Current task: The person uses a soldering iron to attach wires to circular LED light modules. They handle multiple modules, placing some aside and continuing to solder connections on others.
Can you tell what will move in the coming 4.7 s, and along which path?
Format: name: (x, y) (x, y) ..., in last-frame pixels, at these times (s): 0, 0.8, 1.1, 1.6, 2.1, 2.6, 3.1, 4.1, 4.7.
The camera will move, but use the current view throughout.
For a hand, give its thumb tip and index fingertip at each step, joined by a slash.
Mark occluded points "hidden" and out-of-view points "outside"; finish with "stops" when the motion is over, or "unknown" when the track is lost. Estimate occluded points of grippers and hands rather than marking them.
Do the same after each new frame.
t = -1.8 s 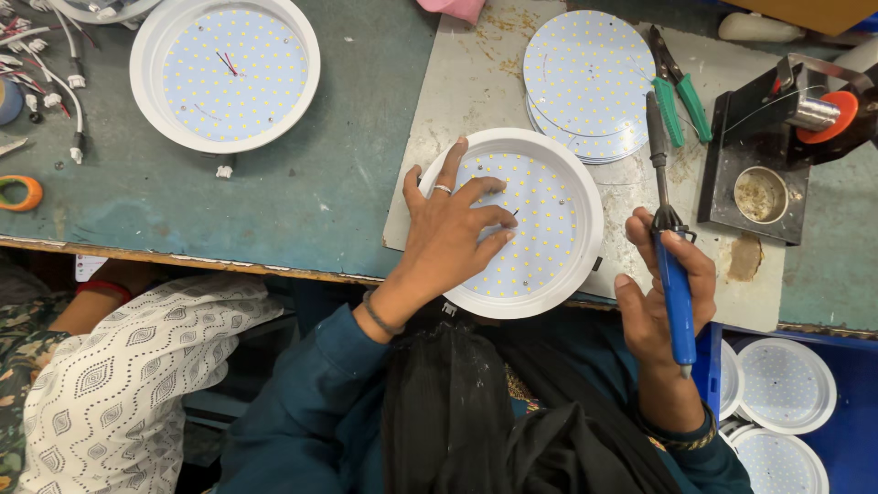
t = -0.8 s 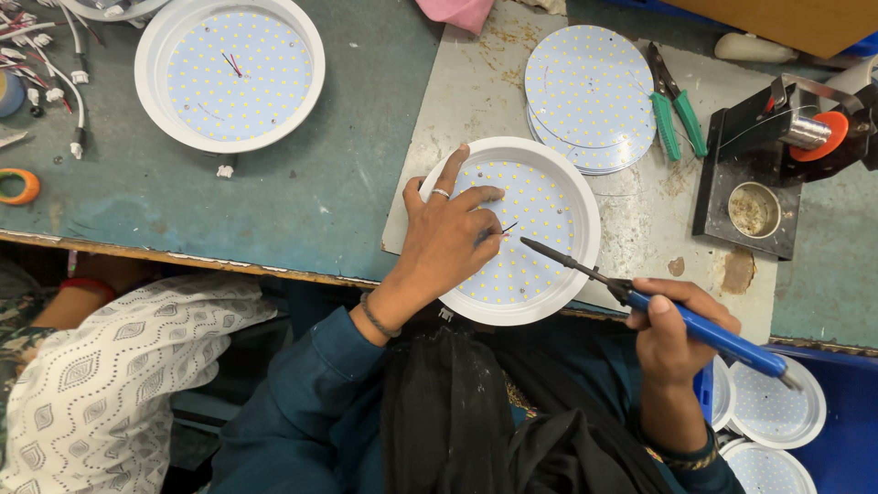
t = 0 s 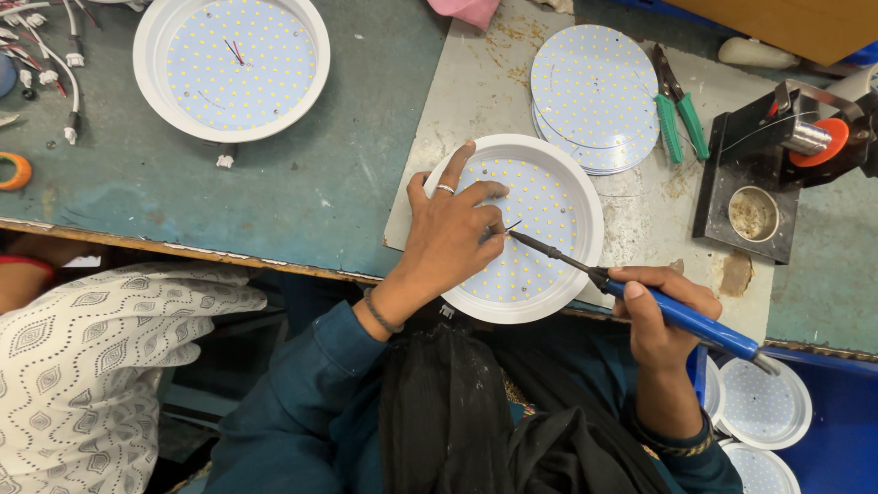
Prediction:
blue-handled soldering iron: (634, 291) (634, 290) (642, 293) (632, 296) (663, 294) (671, 292) (756, 267) (742, 240) (688, 285)
left hand: (496, 237)/(492, 240) (497, 234)/(491, 239) (498, 236)/(492, 240) (497, 234)/(493, 240) (501, 234)/(494, 238) (502, 235)/(497, 233) (506, 232)/(499, 218) (509, 233)/(505, 228) (507, 234)/(500, 230)
right hand: (632, 281)/(622, 269) (638, 280)/(628, 268) (648, 282)/(634, 275) (631, 288)/(625, 276) (672, 285)/(654, 276) (678, 283)/(659, 271) (772, 254)/(750, 244) (758, 225)/(735, 218) (703, 277)/(676, 271)

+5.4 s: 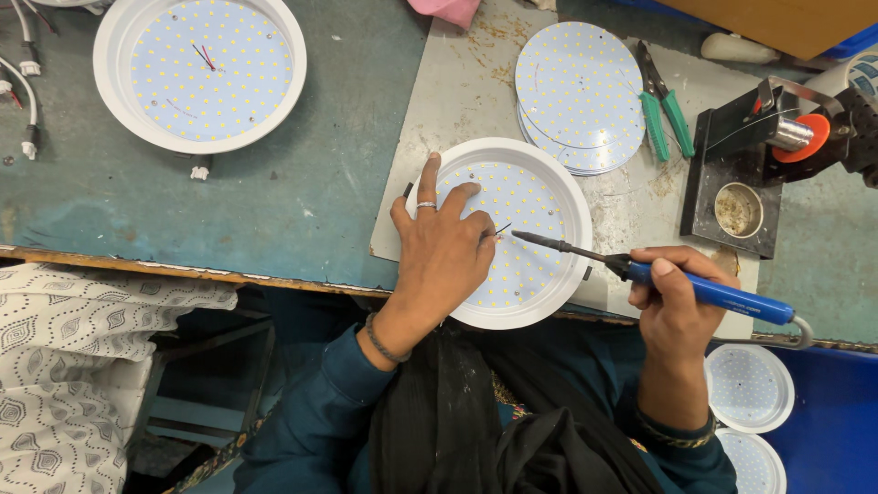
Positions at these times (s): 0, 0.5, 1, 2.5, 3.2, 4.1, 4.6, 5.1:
blue-handled soldering iron: (650, 273) (637, 271) (651, 273) (632, 274) (676, 276) (575, 215) (587, 216) (584, 216)
left hand: (493, 242)/(485, 238) (492, 240)/(488, 234) (494, 240)/(488, 235) (490, 240)/(487, 234) (477, 285)/(470, 243) (473, 202)/(486, 172) (471, 248)/(498, 237) (498, 254)/(500, 251)
right hand: (663, 263)/(641, 256) (648, 261)/(628, 254) (662, 264)/(639, 261) (645, 264)/(623, 257) (703, 270)/(677, 267) (555, 243)/(563, 215) (573, 264)/(578, 215) (570, 262)/(574, 215)

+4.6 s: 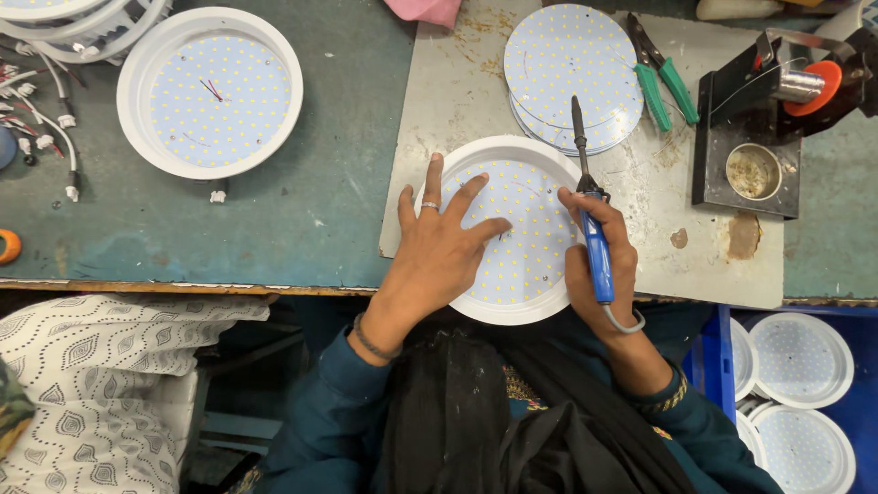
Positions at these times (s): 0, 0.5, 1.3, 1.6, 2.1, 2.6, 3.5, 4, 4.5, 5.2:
blue-handled soldering iron: (590, 200) (588, 200) (620, 202) (676, 210) (644, 293) (631, 288) (628, 282) (635, 280) (641, 280) (763, 252)
LED module in round white housing: (505, 229) (507, 230) (507, 230) (507, 230) (507, 230) (507, 230) (507, 230) (507, 230) (507, 230) (407, 65)
left hand: (478, 243)/(502, 229) (505, 246)/(506, 243) (501, 236)/(492, 236) (500, 237)/(491, 237) (493, 241)/(487, 242) (490, 239)/(485, 242) (488, 238)/(482, 240) (486, 240)/(483, 239) (488, 239)/(486, 238) (305, 62)/(264, 7)
right hand: (581, 249)/(579, 200) (579, 248)/(577, 200) (592, 237)/(614, 201) (660, 254)/(686, 215) (655, 287)/(645, 279) (635, 281)/(630, 272) (629, 272)/(624, 267) (637, 271)/(631, 266) (645, 271)/(636, 268) (795, 283)/(773, 266)

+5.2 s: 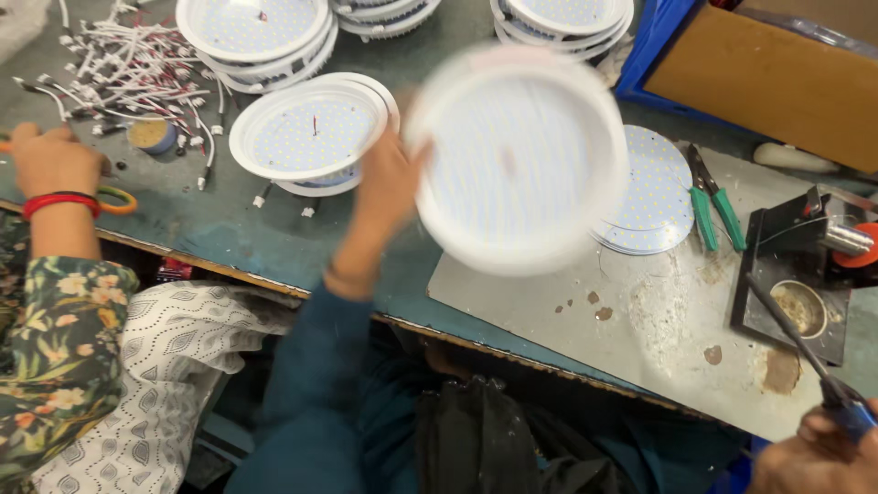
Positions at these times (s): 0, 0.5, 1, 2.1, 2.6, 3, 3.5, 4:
blue-handled soldering iron: (837, 395) (814, 393) (801, 379) (823, 410) (772, 310) hidden hidden hidden
LED module in round white housing: (514, 159) outside outside outside hidden hidden hidden hidden
flat round LED board: (635, 178) (635, 178) (635, 178) (650, 203) (645, 209) (639, 202) (639, 202) (614, 256)
flat round LED board: (635, 198) (635, 198) (635, 198) (647, 207) (645, 211) (640, 205) (640, 205) (614, 258)
thin stack of round LED boards: (634, 203) (634, 203) (634, 203) (646, 210) (645, 214) (640, 206) (640, 206) (614, 260)
left hand: (432, 143)/(414, 101) outside unknown
right hand: (875, 437)/(849, 412) (860, 429)/(842, 411) (828, 399)/(809, 389) (855, 429)/(826, 399) (776, 361)/(756, 324) (753, 352)/(745, 323) (756, 343)/(757, 315) (722, 333)/(732, 305)

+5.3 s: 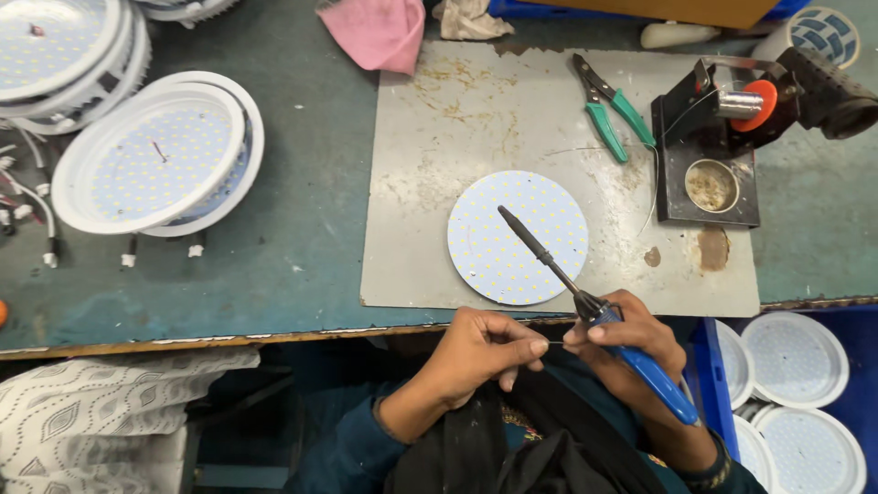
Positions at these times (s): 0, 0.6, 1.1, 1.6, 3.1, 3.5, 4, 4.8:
blue-handled soldering iron: (597, 314) (618, 273) (608, 261) (684, 240) (668, 254) (650, 249) (661, 259) (676, 258)
thin piece of solder wire: (557, 343) (562, 303) (551, 296) (510, 261) (511, 257) (511, 256) (510, 257) hidden
left hand: (536, 343)/(539, 346) (528, 303)/(533, 303) (517, 302)/(512, 305) (493, 287)/(487, 286) (500, 276)/(492, 278) (500, 275)/(492, 278) (500, 273)/(491, 277) (496, 280)/(490, 275)
right hand: (568, 347)/(594, 331) (592, 309)/(618, 292) (584, 291)/(600, 272) (692, 265)/(698, 216) (654, 236)/(652, 236) (636, 233)/(634, 231) (643, 243)/(642, 242) (660, 238)/(659, 240)

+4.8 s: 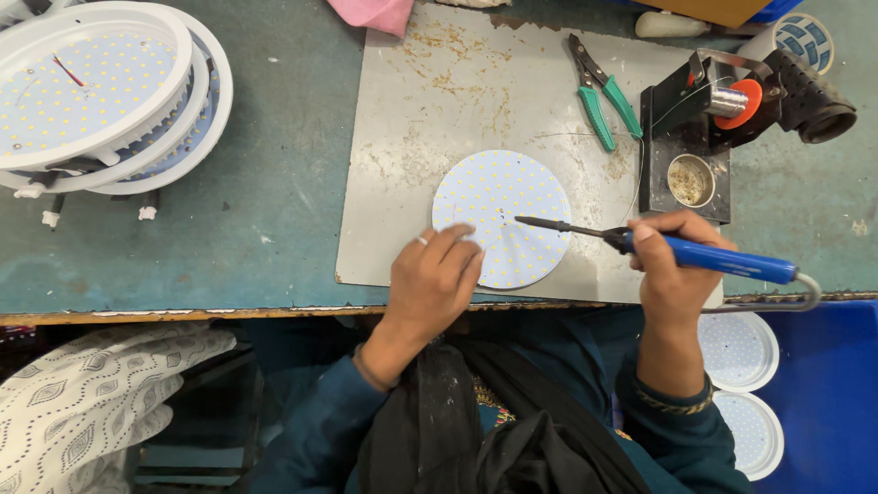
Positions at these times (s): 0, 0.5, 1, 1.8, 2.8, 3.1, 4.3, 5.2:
blue-handled soldering iron: (653, 246) (667, 252) (675, 249) (642, 247) (615, 233) (633, 236) (620, 244) (658, 244)
flat round LED board: (501, 218) (475, 233) (440, 259) (372, 160) stops
flat round LED board: (501, 221) (501, 221) (501, 221) (501, 221) (501, 221) (501, 221) (501, 221) (473, 254)
left hand: (478, 258)/(473, 252) (421, 301)/(418, 283) (410, 324)/(418, 326) (470, 236)/(467, 231) (481, 229)/(476, 231) (479, 231)/(477, 227) (493, 233)/(485, 235) (423, 325)/(422, 325)
right hand: (641, 225)/(638, 227) (663, 233)/(655, 238) (679, 236)/(668, 240) (636, 230)/(630, 233) (597, 215)/(597, 215) (614, 217)/(611, 217) (602, 226)/(602, 225) (653, 226)/(645, 230)

